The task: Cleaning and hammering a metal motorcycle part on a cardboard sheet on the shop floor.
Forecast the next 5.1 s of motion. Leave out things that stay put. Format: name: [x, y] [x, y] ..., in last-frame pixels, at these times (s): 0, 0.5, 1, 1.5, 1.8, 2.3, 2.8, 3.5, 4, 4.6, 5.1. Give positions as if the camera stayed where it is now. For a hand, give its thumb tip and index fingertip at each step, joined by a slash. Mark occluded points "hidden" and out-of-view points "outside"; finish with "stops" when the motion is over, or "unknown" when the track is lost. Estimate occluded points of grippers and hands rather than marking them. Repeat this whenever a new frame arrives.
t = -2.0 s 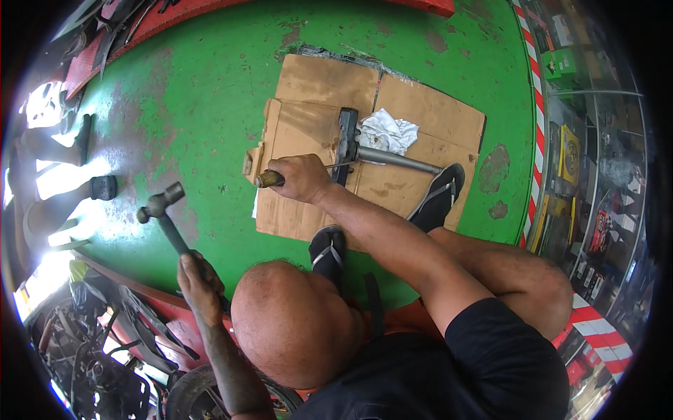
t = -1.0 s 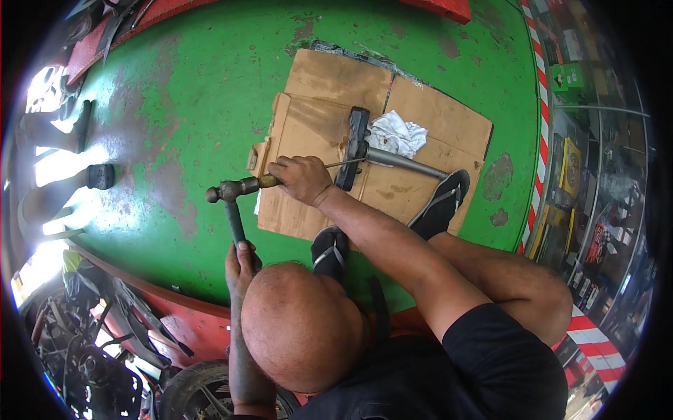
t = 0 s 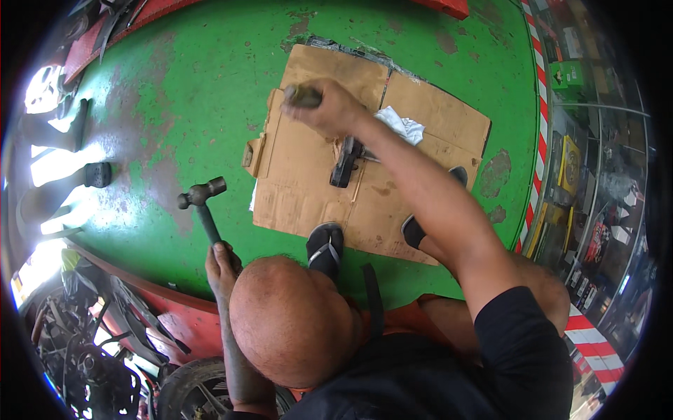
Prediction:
ball-peen hammer: [210, 228] [226, 184] [231, 65] [223, 116] [250, 187] [275, 196] [274, 194] [271, 196] [269, 197] [231, 204] [122, 260]
long screwdriver with yellowish handle: [319, 113] [328, 95] [329, 91] [338, 96] [368, 162] [379, 158] [376, 89] [321, 159] [304, 159] [301, 155] [292, 153]
metal steering stem with fork clamp: [355, 153] [355, 153] [355, 153] [355, 153] [355, 153] [356, 142] [376, 125] [368, 146] stops
left hand: [214, 243]/[227, 250] [227, 203]/[239, 216] [223, 59]/[218, 88] [225, 128]/[231, 154] [250, 201]/[250, 210] [277, 209]/[270, 214] [274, 210]/[268, 216] [273, 211]/[267, 215] [270, 209]/[265, 214] [234, 219]/[248, 229] [129, 252]/[151, 248]
right hand: [280, 113]/[298, 113] [294, 90]/[307, 96] [296, 83]/[315, 90] [303, 92]/[319, 98] [338, 186]/[332, 174] [355, 183]/[346, 177] [367, 107]/[361, 76] [287, 167]/[298, 156] [266, 176]/[276, 164] [260, 171]/[266, 155] [261, 166]/[266, 153]

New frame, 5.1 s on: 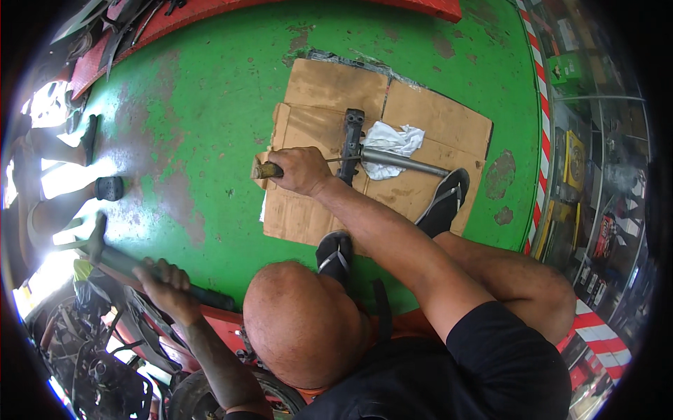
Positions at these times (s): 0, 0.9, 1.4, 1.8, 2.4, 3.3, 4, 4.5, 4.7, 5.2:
ball-peen hammer: [137, 269] [207, 219] [220, 229] [206, 237] [212, 219] [217, 133] [289, 232] [272, 229] [255, 222] [276, 198]
long screwdriver with yellowish handle: [298, 165] [308, 157] [305, 172] [304, 173] [335, 100] [329, 107] [391, 164] [355, 124] [311, 179] [354, 218]
metal steering stem with fork clamp: [369, 154] [369, 154] [369, 154] [369, 154] [369, 154] [369, 154] [351, 160] [369, 157] stops
left hand: [144, 261]/[165, 258] [210, 234]/[227, 243] [224, 245]/[238, 254] [209, 249]/[225, 254] [214, 236]/[230, 245] [215, 143]/[226, 167] [284, 241]/[284, 252] [276, 242]/[278, 254] [260, 240]/[266, 251] [282, 217]/[270, 207]
right hand: [268, 178]/[273, 165] [279, 163]/[284, 149] [274, 187]/[279, 173] [277, 188]/[278, 173] [297, 99]/[306, 99] [294, 111]/[306, 112] [371, 185]/[359, 181] [335, 136]/[327, 119] [282, 193]/[286, 178] [344, 205]/[355, 196]

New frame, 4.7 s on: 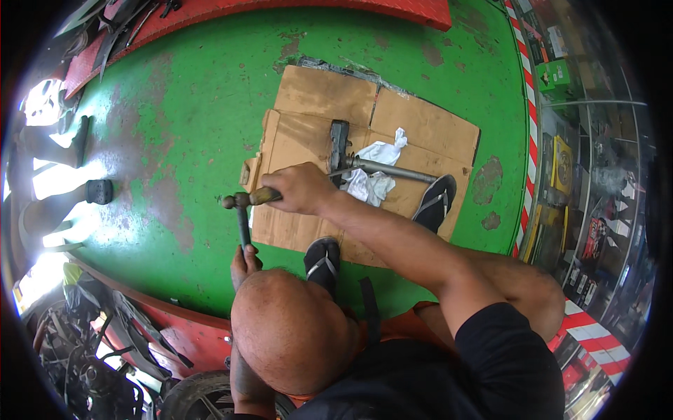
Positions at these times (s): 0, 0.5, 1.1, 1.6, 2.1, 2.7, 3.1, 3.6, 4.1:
ball-peen hammer: [244, 228] [265, 204] stops
long screwdriver with yellowish handle: [300, 186] [342, 224] [343, 236] stops
metal steering stem with fork clamp: [357, 164] [357, 164] [360, 164] [357, 165] [333, 158] [339, 160] [306, 169] [312, 154] [312, 154]
white rag: [373, 176] [373, 176] [373, 176] [373, 176] [373, 176] [373, 176] [373, 176] [371, 194] [389, 132]
metal bearing ring: [353, 163] [353, 163] [355, 164] [343, 166] [320, 158] [332, 162] [313, 111] [215, 167] [394, 61]
left hand: [248, 247]/[255, 258] [270, 223]/[258, 213] [315, 212]/[317, 201] [330, 184]/[334, 158] [321, 170]/[319, 149] [347, 173]/[342, 140] [334, 139]/[317, 83] [244, 179]/[213, 128] [342, 106]/[400, 41]
right hand: [271, 200]/[274, 184] [332, 212]/[343, 202] [400, 184]/[404, 170] [438, 190]/[434, 175] [357, 170]/[358, 141] [340, 157]/[330, 120] [315, 159]/[303, 123] [382, 178]/[392, 173] [391, 133]/[370, 127]

